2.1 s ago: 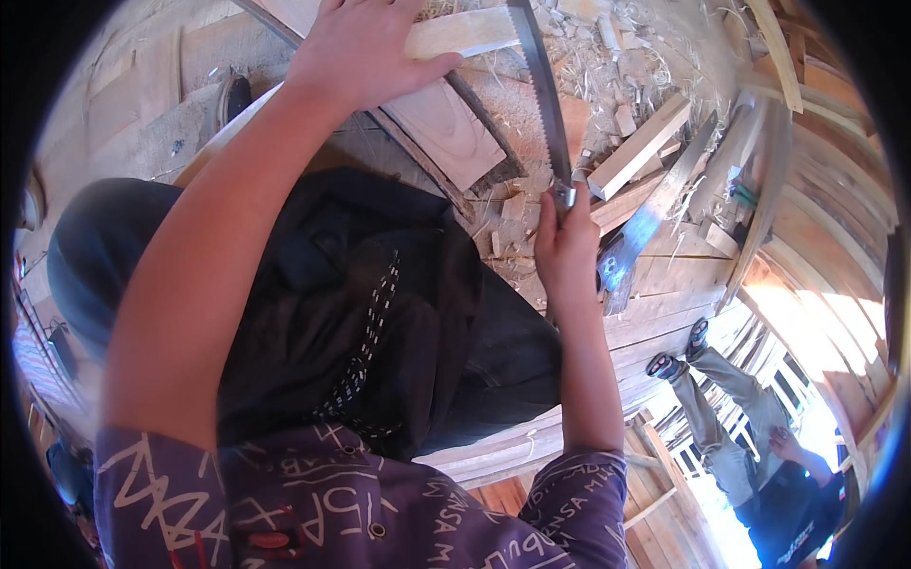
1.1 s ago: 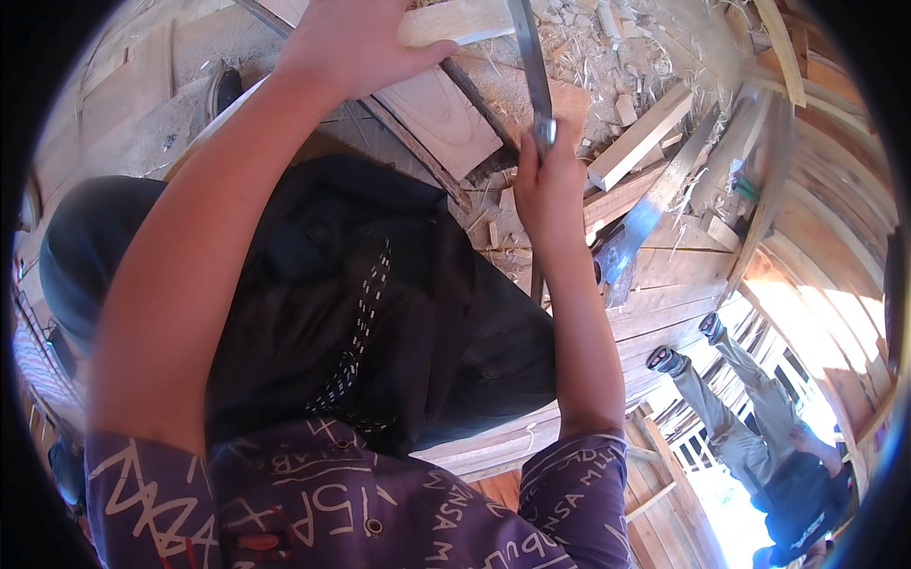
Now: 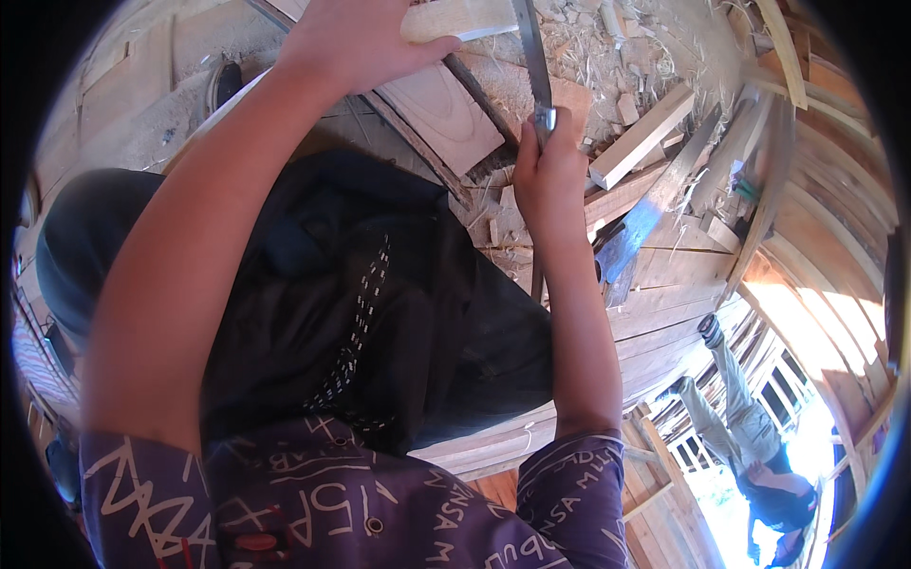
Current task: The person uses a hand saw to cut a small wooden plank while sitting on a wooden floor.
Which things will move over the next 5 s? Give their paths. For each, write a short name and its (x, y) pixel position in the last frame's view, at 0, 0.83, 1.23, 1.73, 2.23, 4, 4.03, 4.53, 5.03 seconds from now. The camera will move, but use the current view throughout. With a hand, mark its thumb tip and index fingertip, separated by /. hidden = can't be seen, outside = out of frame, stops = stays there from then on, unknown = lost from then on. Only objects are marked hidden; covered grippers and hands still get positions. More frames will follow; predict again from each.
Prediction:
narrow-bladed hand saw: (538, 77) (541, 111) (543, 122) (558, 129) (535, 69) (561, 141) (560, 143) (561, 151) (551, 114)
left hand: (447, 37)/outside (426, 35)/outside (427, 34)/outside (430, 32)/outside (436, 35)/outside (428, 30)/outside (428, 31)/outside (434, 32)/outside (436, 32)/outside
right hand: (528, 126)/(540, 119) (528, 151)/(541, 146) (531, 159)/(542, 152) (535, 168)/(545, 163) (527, 129)/(538, 126) (542, 184)/(552, 176) (542, 182)/(552, 175) (543, 191)/(553, 182) (537, 161)/(547, 156)

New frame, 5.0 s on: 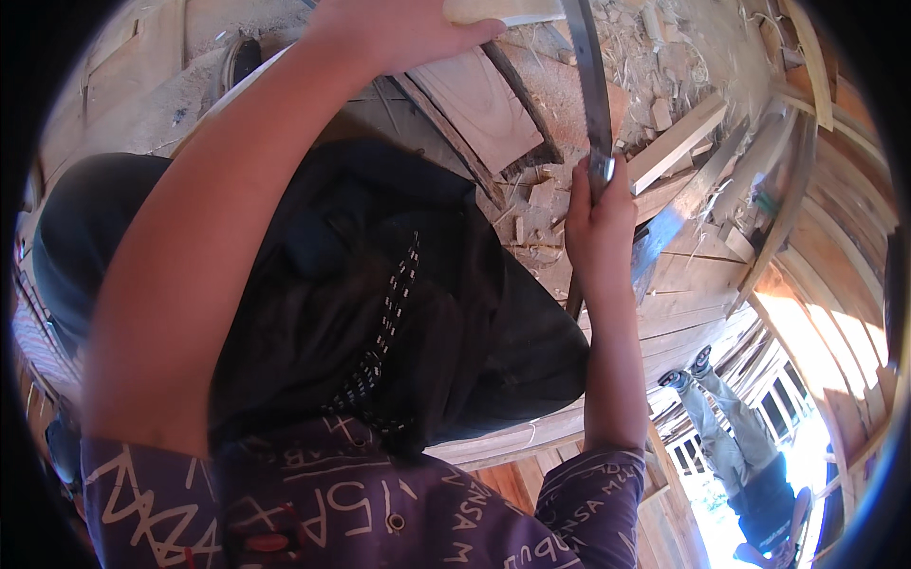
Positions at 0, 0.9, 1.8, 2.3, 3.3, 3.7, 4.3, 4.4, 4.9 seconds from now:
narrow-bladed hand saw: (598, 121) (593, 111) (571, 85) (605, 109) (603, 43) (615, 104) (612, 99) (604, 51) (611, 87)
small pale wooden plank: (481, 9) (488, 9) outside outside outside outside outside outside outside
left hand: (489, 23)/outside (483, 27)/outside (482, 11)/outside (483, 4)/outside stops
right hand: (579, 168)/(589, 163) (576, 155)/(586, 150) (562, 135)/(574, 129) (587, 151)/(598, 150) (588, 89)/(603, 90) (597, 138)/(611, 137) (600, 138)/(611, 132) (591, 93)/(603, 92) (595, 120)/(608, 120)

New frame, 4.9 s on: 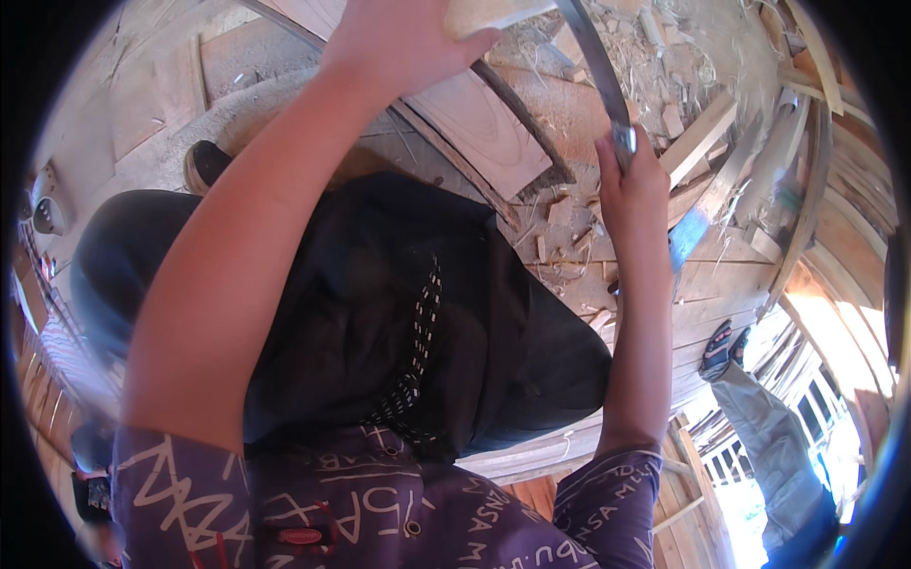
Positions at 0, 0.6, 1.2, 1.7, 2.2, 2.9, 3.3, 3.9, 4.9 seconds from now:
narrow-bladed hand saw: (613, 100) (603, 70) (606, 49) (624, 108) (636, 147) (603, 77) (625, 137) (615, 111) (601, 58)
small pale wooden plank: (481, 14) (479, 13) (498, 6) (494, 7) (488, 14) (490, 18) (484, 26) (503, 25) (393, 93)
left hand: (483, 25)/outside (485, 24)/outside (493, 25)/outside (486, 29)/outside (482, 25)/outside (490, 29)/outside stops
right hand: (601, 135)/(615, 133) (593, 110)/(605, 105) (600, 93)/(609, 83) (612, 144)/(621, 136) (618, 180)/(629, 169) (599, 117)/(608, 110) (611, 174)/(618, 169) (602, 146)/(610, 141) (592, 100)/(603, 96)

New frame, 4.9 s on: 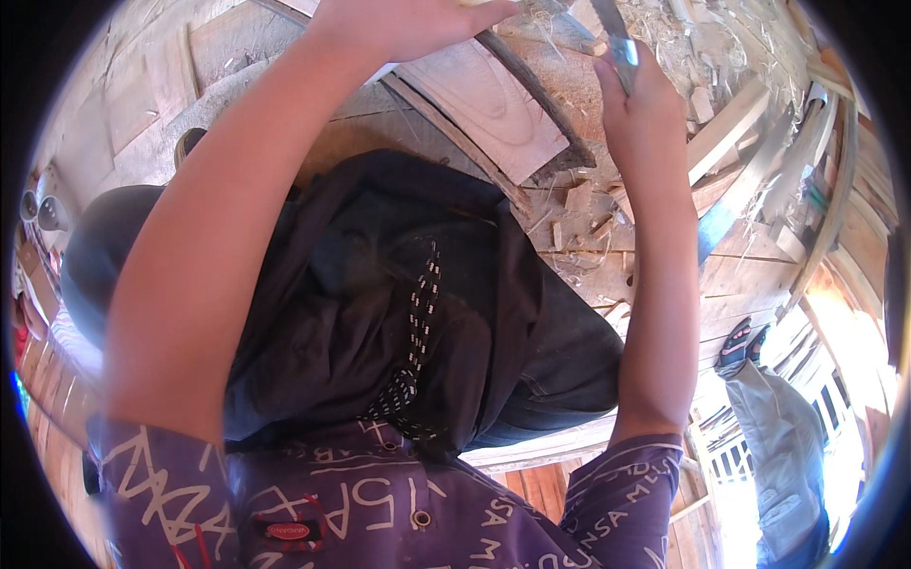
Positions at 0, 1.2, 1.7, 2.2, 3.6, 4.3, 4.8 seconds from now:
narrow-bladed hand saw: (613, 24) (656, 107) (636, 68) (620, 26) (647, 112) (650, 124) outside
small pale wooden plank: (382, 71) (366, 66) (362, 66) (379, 71) (368, 70) (369, 66) outside
right hand: (606, 71)/(619, 67) (640, 144)/(657, 134) (623, 103)/(634, 94) (607, 59)/(621, 51) (632, 146)/(645, 135) (637, 158)/(647, 157) (588, 31)/(602, 28)

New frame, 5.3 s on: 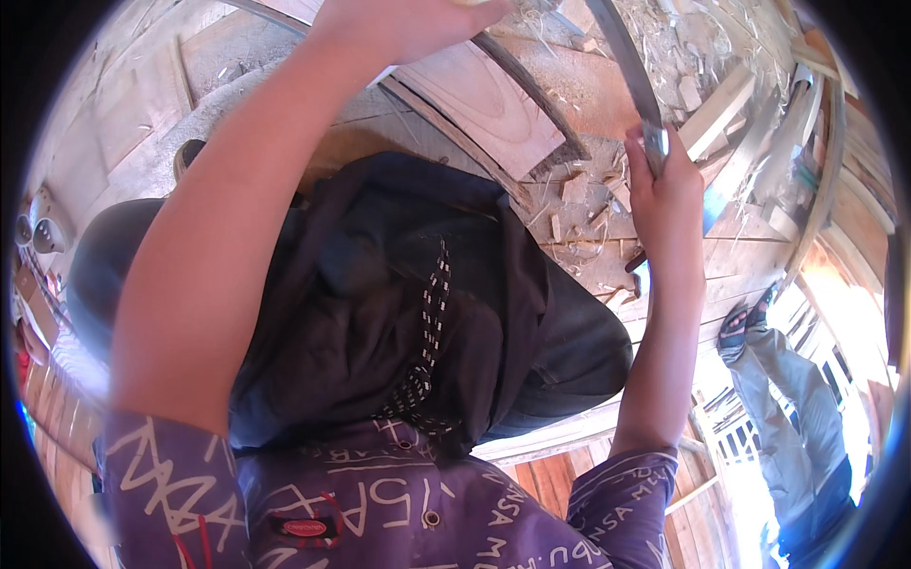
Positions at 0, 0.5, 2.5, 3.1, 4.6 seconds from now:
narrow-bladed hand saw: (643, 97) (628, 62) (650, 128) (680, 176) hidden
small pale wooden plank: (384, 74) outside (525, 9) (559, 36) (465, 59)
left hand: outside outside (516, 35)/outside (538, 67)/outside (329, 161)/(317, 79)
right hand: (633, 131)/(639, 123) (626, 106)/(631, 100) (640, 184)/(647, 181) (648, 249)/(659, 232) (606, 296)/(572, 260)

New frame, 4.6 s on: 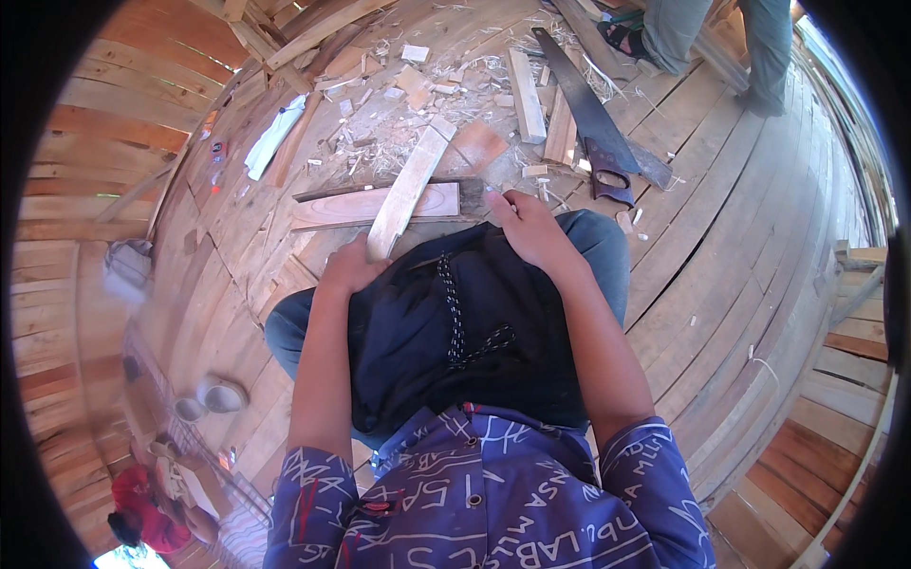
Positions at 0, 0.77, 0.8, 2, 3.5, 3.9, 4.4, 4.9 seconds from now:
narrow-bladed hand saw: hidden (470, 144) (468, 143) (488, 137) (500, 141) (479, 137) (508, 153) (489, 140)
small pale wooden plank: (407, 192) (403, 187) (404, 186) (429, 165) (418, 165) (420, 166) (414, 167) (409, 165)
left hand: (388, 263)/(366, 239) (398, 240)/(366, 218) (400, 235)/(368, 212) (433, 171)/(406, 166) (426, 178)/(403, 163) (428, 175)/(405, 161) (423, 176)/(399, 163) (416, 177)/(390, 168)
right hand: (493, 193)/(500, 209) (489, 149)/(514, 177) (490, 149)/(514, 176) (514, 160)/(539, 171) (514, 167)/(541, 177) (491, 158)/(518, 166) (518, 176)/(545, 185) (500, 163)/(527, 170)

